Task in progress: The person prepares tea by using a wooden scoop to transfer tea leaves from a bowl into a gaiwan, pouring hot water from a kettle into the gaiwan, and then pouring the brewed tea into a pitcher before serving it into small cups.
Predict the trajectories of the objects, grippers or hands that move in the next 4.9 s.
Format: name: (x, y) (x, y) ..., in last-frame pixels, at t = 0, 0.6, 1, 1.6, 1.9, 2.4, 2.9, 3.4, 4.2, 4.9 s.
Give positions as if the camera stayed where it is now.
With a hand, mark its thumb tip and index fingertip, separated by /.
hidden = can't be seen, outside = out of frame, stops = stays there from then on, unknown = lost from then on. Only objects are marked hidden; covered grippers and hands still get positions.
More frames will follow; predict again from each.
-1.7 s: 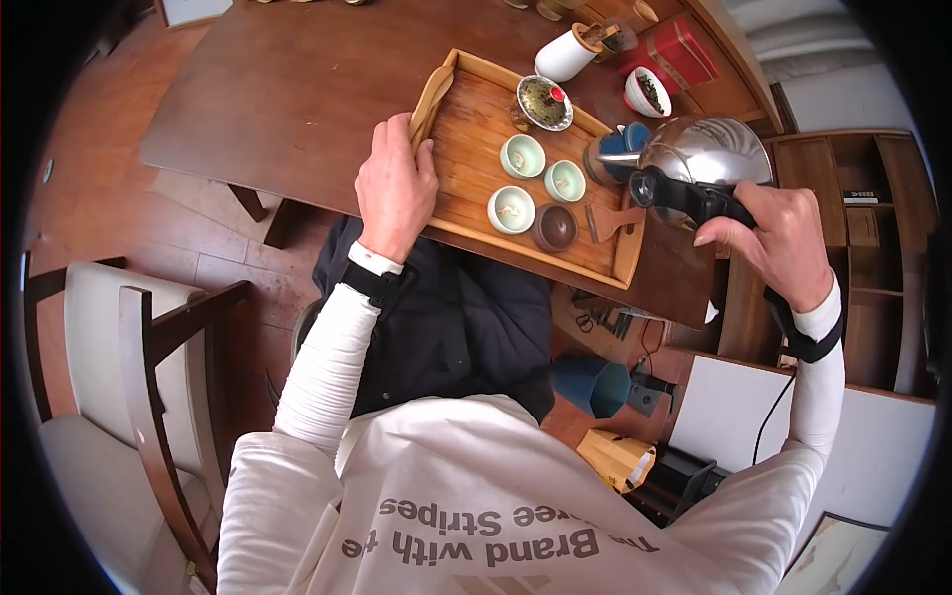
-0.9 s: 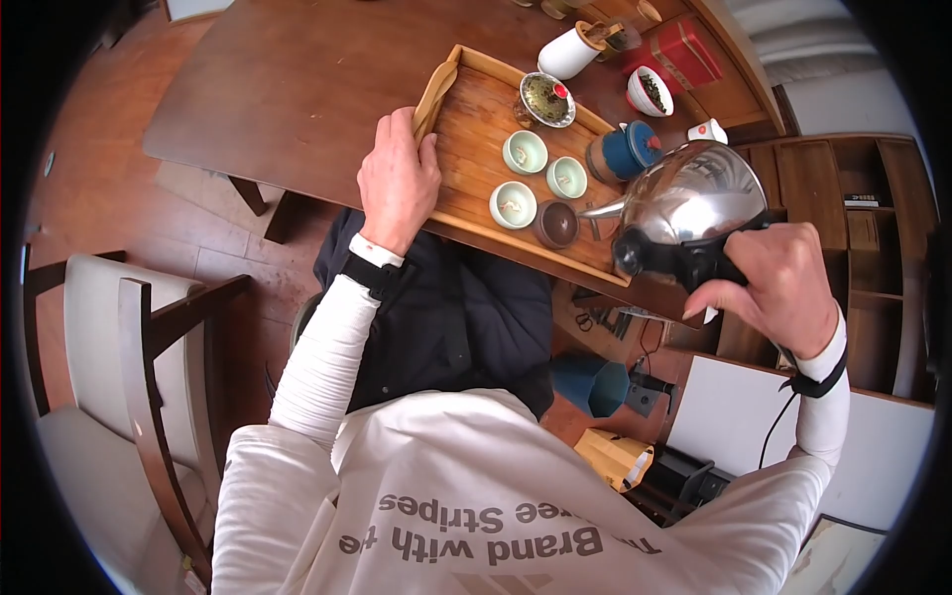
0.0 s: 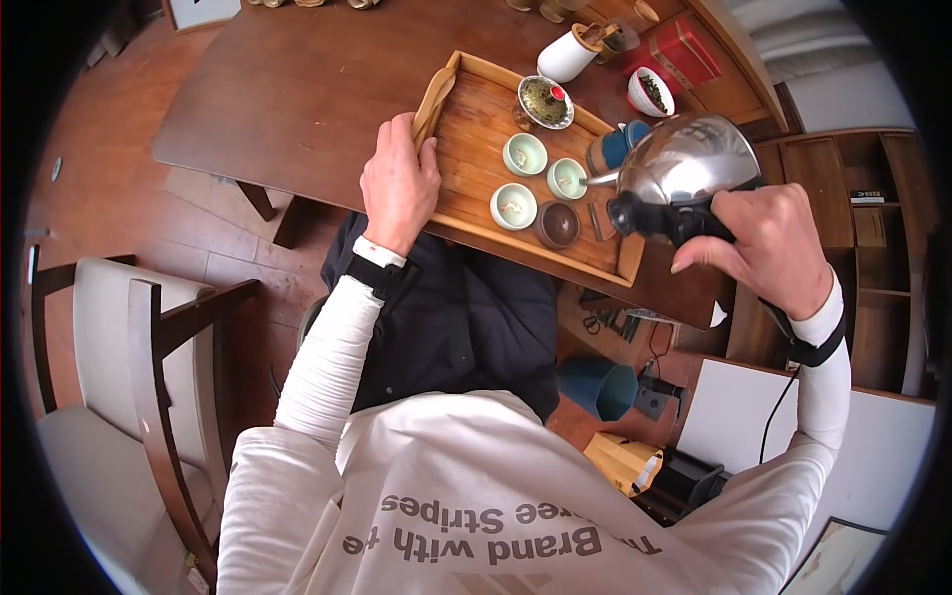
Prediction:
stainless steel kettle: (684, 176) (762, 267) (743, 292) (736, 284) stops
bamboo tea tongs: (431, 107) (432, 112) (443, 103) (558, 185) (612, 247) (580, 248) (571, 282) (573, 274) (569, 279) (568, 264)
left hand: (430, 139)/(415, 120) (432, 140)/(419, 118) (436, 129)/(424, 113) (571, 198)/(577, 200) (626, 263)/(630, 258) (595, 271)/(581, 271) (586, 292)/(584, 280) (588, 288)/(585, 286) (584, 284)/(582, 290) (592, 281)/(585, 291)
right hand: (677, 268)/(744, 240) (781, 306)/(765, 301) (752, 329)/(726, 328) (729, 353)/(727, 348) (608, 301)/(630, 271) (581, 292)/(589, 258) (582, 307)/(585, 283) (585, 319)/(592, 292) (575, 324)/(583, 295) (585, 308)/(596, 285)

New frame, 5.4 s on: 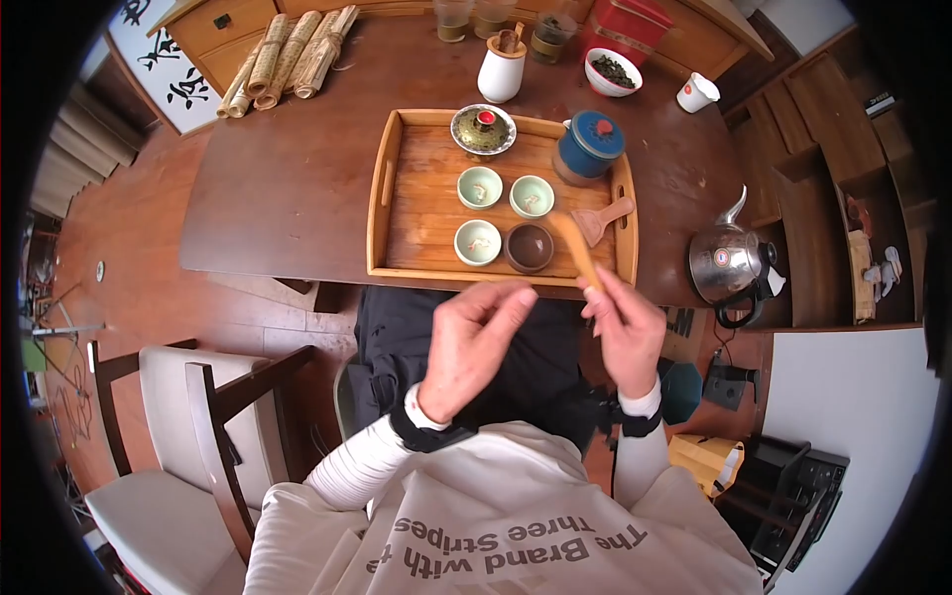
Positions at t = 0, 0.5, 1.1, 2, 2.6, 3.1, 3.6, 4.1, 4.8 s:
bamboo tea tongs: (580, 256) (580, 222) (580, 209) (567, 203) (617, 183) (603, 187) (558, 209) (570, 239) (572, 254)
pale green teacup: (531, 196) (531, 196) (531, 196) (530, 190) (588, 140) (580, 143) (530, 194) stops
left hand: (525, 296)/(522, 290) (391, 196)/(383, 185) (400, 205)/(394, 186) stops
right hand: (591, 292)/(594, 263) (616, 242)/(603, 221) (625, 214)/(599, 205) (599, 202)/(586, 192) (617, 220)/(600, 199) (617, 216)/(609, 194) (600, 212)/(579, 199) (624, 234)/(595, 225) (623, 258)/(599, 248)

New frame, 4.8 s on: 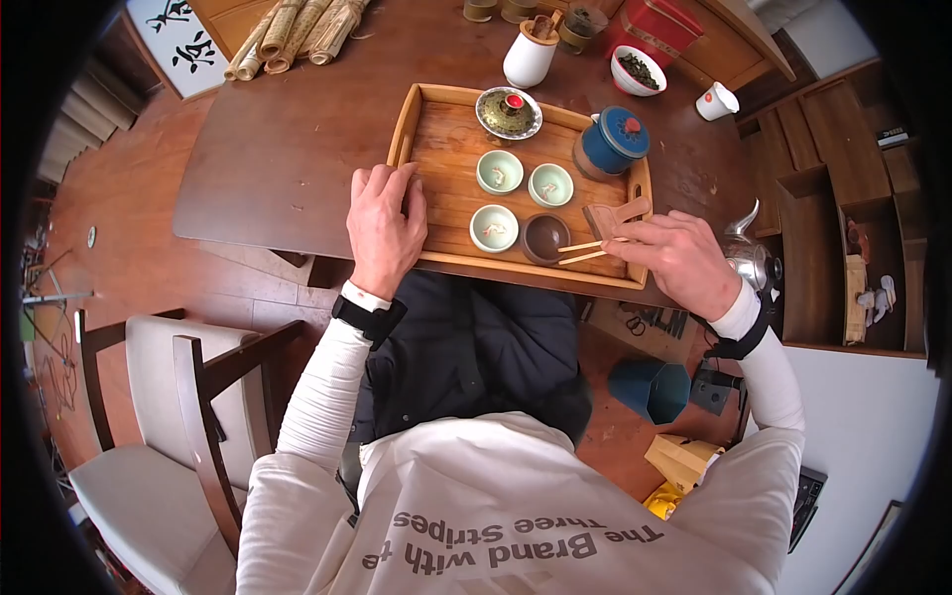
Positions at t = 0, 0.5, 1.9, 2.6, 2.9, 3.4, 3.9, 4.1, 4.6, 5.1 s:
bamboo tea tongs: (592, 250) (569, 250) (593, 243) (688, 257) (596, 258) (591, 251) (529, 187) stops
dark brown teacup: (544, 239) (545, 235) (550, 212) (673, 204) (568, 231) (549, 236) stops
right hand: (643, 259)/(620, 247) (613, 252)/(610, 245) (631, 255)/(619, 235) (675, 286)/(670, 256) (641, 274)/(626, 253) (644, 260)/(618, 245) (585, 194)/(555, 184) (576, 195)/(549, 184) (570, 186)/(546, 175) (571, 184)/(549, 178)

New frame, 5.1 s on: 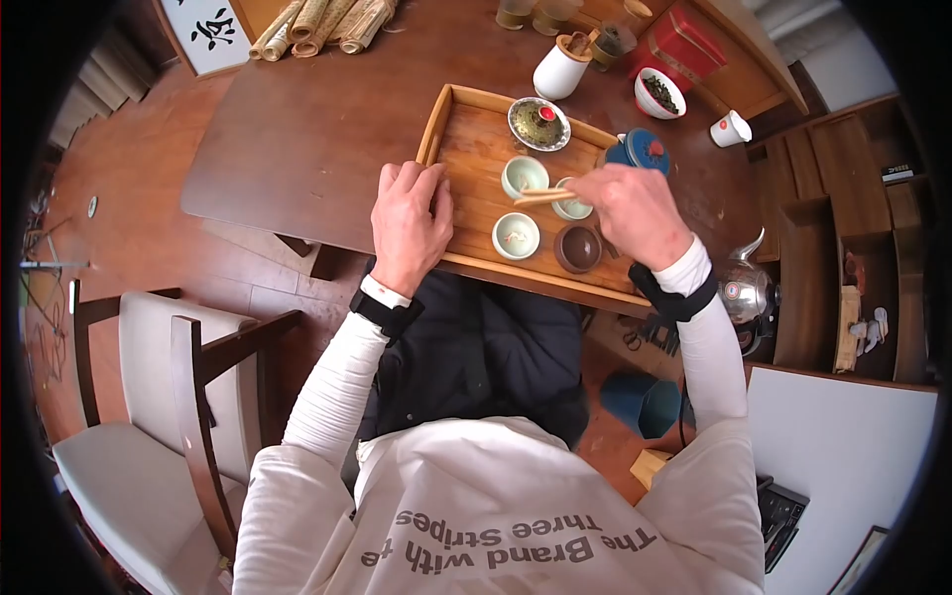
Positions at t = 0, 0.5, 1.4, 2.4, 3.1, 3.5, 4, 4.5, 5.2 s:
bamboo tea tongs: (553, 195) (540, 189) (564, 191) (555, 246) (541, 251) (553, 245) (556, 241) (634, 226) (554, 252)
pale green teacup: (525, 178) (506, 167) (522, 160) (525, 178) stops
pale green teacup: (515, 237) (515, 237) (515, 237) (515, 237) (514, 236) (522, 228) (525, 223) (610, 173) (526, 234)
right hand: (598, 200)/(577, 192) (590, 201)/(570, 184) (599, 203)/(588, 180) (610, 243)/(585, 235) (581, 257)/(577, 249) (592, 251)/(589, 246) (603, 247)/(584, 234) (627, 253)/(611, 233) (596, 258)/(587, 245)

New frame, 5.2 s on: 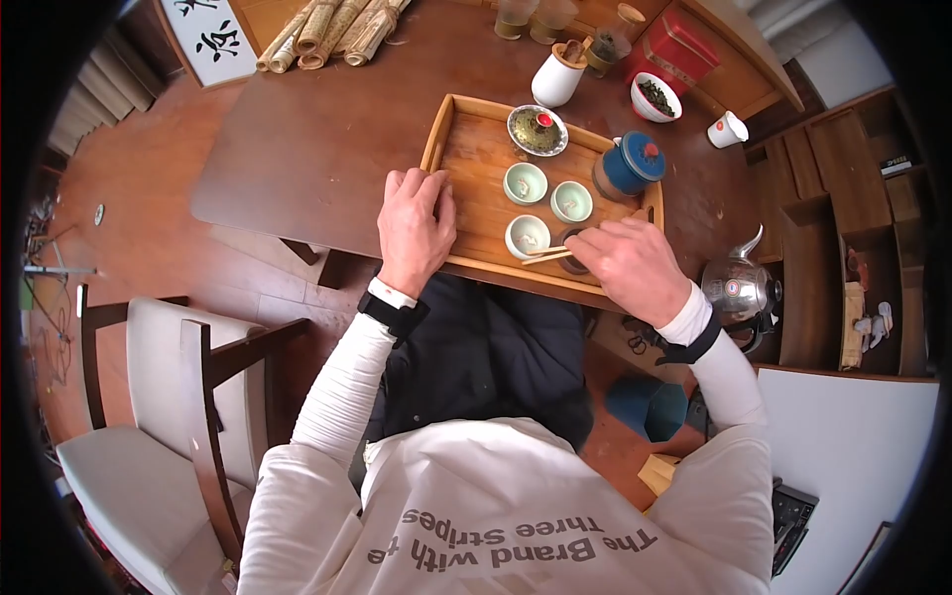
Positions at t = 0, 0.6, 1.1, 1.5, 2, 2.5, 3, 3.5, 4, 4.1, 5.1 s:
bamboo tea tongs: (553, 253) (645, 210) (668, 285) (652, 253) (691, 213) (613, 7) (593, 26) (580, 46) (588, 45) stops
wooden tea scoop: hidden (574, 51) (574, 51) (570, 52) (578, 49) outside outside outside (530, 24) (542, 31) (672, 80)
long thin bamboo tea spoon: hidden (586, 50) (586, 50) (586, 50) (586, 50) (586, 50) (598, 39) (612, 27) (627, 15) (651, 27) (731, 164)
left hand: (446, 190)/(446, 177) (449, 190)/(451, 176) (463, 164)/(461, 153) (560, 56)/(546, 43) (572, 52)/(561, 46) outside (475, 4)/(482, 7) (492, 14)/(497, 21) (521, 45)/(526, 59) (526, 50)/(530, 64) (652, 80)/(638, 89)
right hand: (594, 258)/(585, 245) (671, 239)/(666, 213) (666, 309)/(667, 291) (665, 282)/(670, 265) (701, 233)/(703, 217) (623, 35)/(626, 21) (589, 32)/(595, 24) (584, 58)/(582, 42) outside outside (733, 145)/(732, 136)

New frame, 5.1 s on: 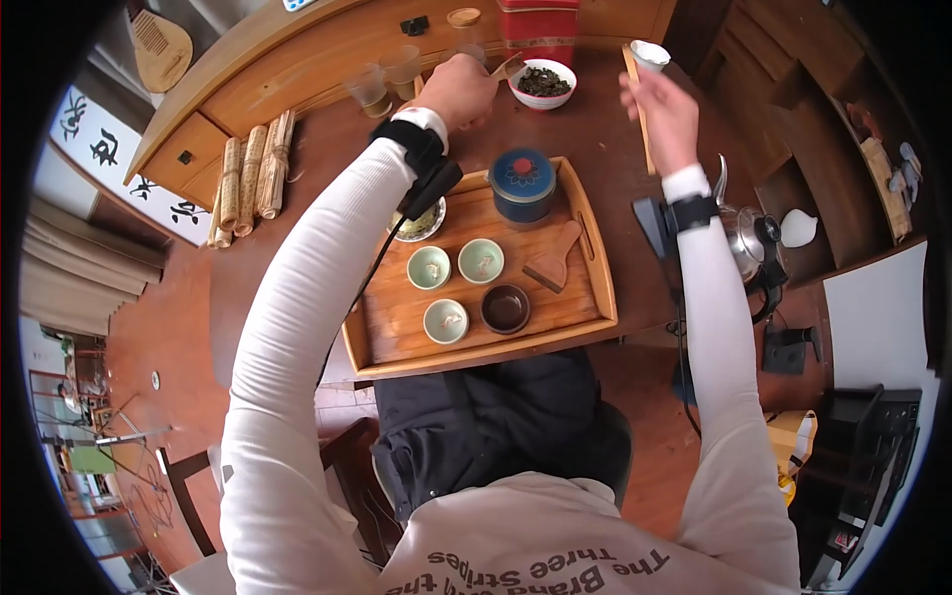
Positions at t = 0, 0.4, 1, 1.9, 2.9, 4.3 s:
patterned gaiwan lid with red knob: (419, 220) (419, 220) (419, 220) (419, 220) (419, 220) (567, 297)
wooden tea scoop: (506, 70) (507, 74) (507, 79) (522, 84) (453, 76) (335, 218)
long thin bamboo tea spoon: (640, 109) (595, 97) (597, 90) (590, 65) (568, 43) (561, 293)
left hand: (491, 84)/(484, 103) (489, 91)/(482, 94) (491, 90)/(491, 101) (507, 85)/(496, 87) (426, 95)/(440, 112) (326, 222)/(340, 237)
right hand: (628, 86)/(625, 75) (579, 75)/(577, 70) (588, 65)/(581, 61) (582, 57)/(577, 62) (554, 3)/(531, 18) (569, 299)/(570, 289)

